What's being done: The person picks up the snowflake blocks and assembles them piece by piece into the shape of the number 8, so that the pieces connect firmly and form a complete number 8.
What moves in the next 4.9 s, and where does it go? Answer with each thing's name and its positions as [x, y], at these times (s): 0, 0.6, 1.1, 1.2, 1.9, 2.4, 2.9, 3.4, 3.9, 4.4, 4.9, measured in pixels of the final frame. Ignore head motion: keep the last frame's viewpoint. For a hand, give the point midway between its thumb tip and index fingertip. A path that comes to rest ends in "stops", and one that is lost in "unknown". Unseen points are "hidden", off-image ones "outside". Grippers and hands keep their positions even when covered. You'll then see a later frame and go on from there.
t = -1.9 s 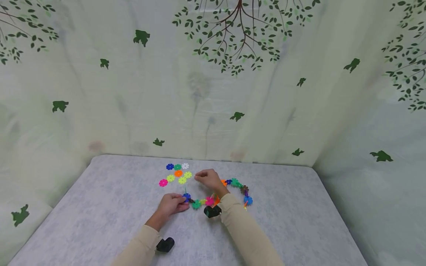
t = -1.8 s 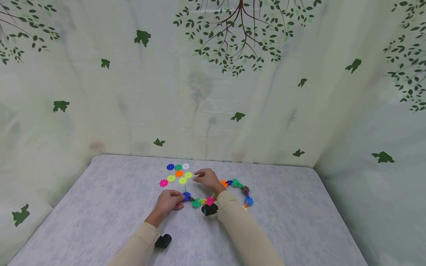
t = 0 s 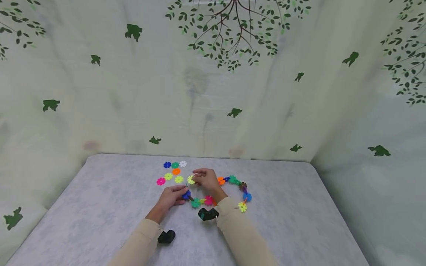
yellow snowflake block: [191, 180] [189, 180] [187, 182] [187, 183] [187, 186] stops
yellow snowflake block: [179, 179] [179, 179] [179, 179] [179, 179] [179, 179] [179, 179] [185, 179] [196, 177] [198, 180] [194, 180] [190, 183]
right hand: [186, 175] [184, 177] [181, 180] [181, 180] [182, 180] [174, 178] [181, 179] [191, 178] [192, 177] [187, 176] [185, 178]

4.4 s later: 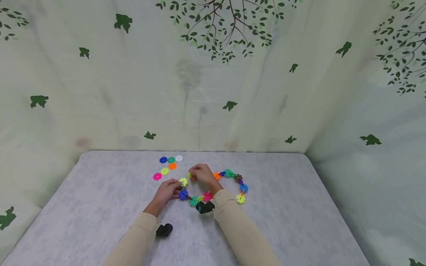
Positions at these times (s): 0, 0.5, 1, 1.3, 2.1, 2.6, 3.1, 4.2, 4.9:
yellow snowflake block: [184, 182] [183, 182] [183, 181] [184, 182] [183, 183] [184, 182] [183, 182] [180, 192] [178, 193]
yellow snowflake block: [190, 175] [186, 177] [186, 177] [186, 178] [185, 179] [186, 178] [185, 178] [183, 185] [181, 187]
right hand: [183, 171] [181, 173] [180, 171] [180, 173] [178, 172] [180, 173] [178, 173] [174, 161] [177, 165]

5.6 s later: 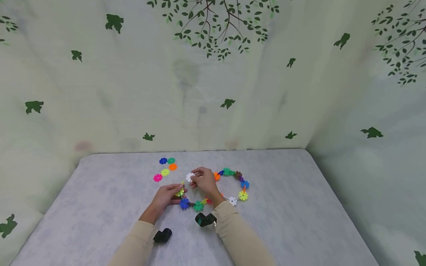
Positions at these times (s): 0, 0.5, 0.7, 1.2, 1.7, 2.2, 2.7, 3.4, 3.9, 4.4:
yellow snowflake block: [180, 192] [180, 194] [180, 193] [181, 196] [178, 202] [177, 204] [177, 204] stops
yellow snowflake block: [183, 186] [183, 187] [183, 187] [183, 190] [178, 195] [177, 197] [177, 197] [179, 194] stops
white snowflake block: [190, 177] [185, 179] [184, 180] [184, 183] [179, 188] [178, 190] [178, 190] [180, 187] stops
orange snowflake block: [173, 167] [173, 167] [173, 167] [173, 167] [173, 167] [172, 168] [176, 172] [186, 180] stops
left hand: [178, 185] [177, 186] [176, 187] [178, 189] [171, 191] [170, 193] [171, 193] [173, 190] stops
right hand: [185, 175] [182, 177] [180, 178] [180, 181] [176, 179] [165, 169] [171, 172] [181, 177] [183, 180] [183, 183]

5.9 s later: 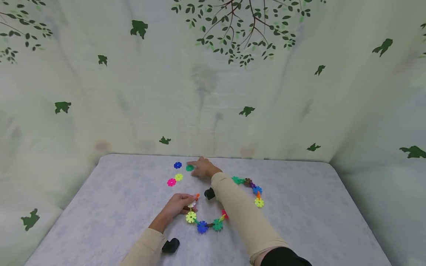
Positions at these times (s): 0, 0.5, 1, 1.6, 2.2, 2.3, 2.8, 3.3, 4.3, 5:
multicolored snowflake block chain: [225, 214] [227, 214] [227, 213] [224, 216] [223, 216] [223, 216] [225, 202] [221, 223] [225, 219] [226, 212]
yellow snowflake block: [191, 217] [191, 217] [193, 216] [192, 217] [192, 217] [191, 217] [192, 223] stops
yellow snowflake block: [191, 211] [191, 210] [192, 209] [192, 210] [191, 210] [191, 210] [189, 216] stops
white snowflake block: [192, 205] [191, 203] [192, 203] [192, 204] [191, 204] [191, 204] [187, 209] stops
orange snowflake block: [197, 197] [196, 197] [197, 195] [196, 196] [196, 197] [195, 197] [190, 202] stops
green snowflake block: [190, 168] [197, 177] [202, 187] [200, 192] [199, 194] [198, 194] [194, 196] stops
yellow snowflake block: [179, 177] [179, 177] [179, 177] [179, 177] [179, 177] [179, 177] [179, 177] [178, 177] [190, 191] [200, 191]
right hand: [183, 169] [191, 175] [197, 184] [194, 188] [192, 190] [192, 190] [190, 184] [174, 178] [182, 186] [195, 190]

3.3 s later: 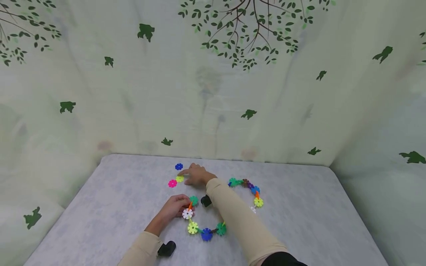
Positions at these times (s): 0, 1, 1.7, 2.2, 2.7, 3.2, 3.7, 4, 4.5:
multicolored snowflake block chain: [222, 225] [226, 221] [227, 214] [227, 219] [227, 218] [226, 218] [226, 219] [226, 220] [229, 214]
yellow snowflake block: [180, 178] [191, 193] [201, 193] [204, 197] [202, 197] [202, 197] [202, 198] [200, 198] [199, 202]
right hand: [176, 179] [184, 187] [196, 192] [200, 198] [198, 197] stops

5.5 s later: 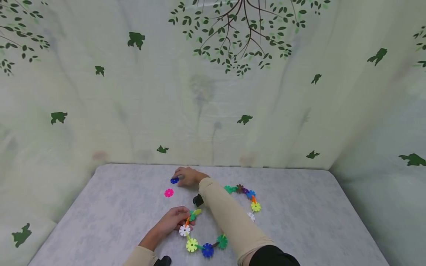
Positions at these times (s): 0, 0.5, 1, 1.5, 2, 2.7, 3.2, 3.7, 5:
multicolored snowflake block chain: [222, 239] [221, 239] [229, 226] stops
blue snowflake block: [174, 180] [178, 182] [200, 185] [210, 200] [207, 203] [205, 205] [205, 206] [204, 212] [205, 209]
pink snowflake block: [169, 193] [169, 193] [169, 193] [169, 193] [169, 193] [169, 193] [169, 193] [169, 193] [207, 188]
left hand: [186, 213] [185, 213] [186, 208] [190, 206] [193, 206] [194, 207] [194, 209] [193, 216] [194, 211]
right hand: [169, 182] [171, 185] [192, 188] [204, 197] [202, 198] [200, 200] [199, 202] [172, 188] [202, 187]

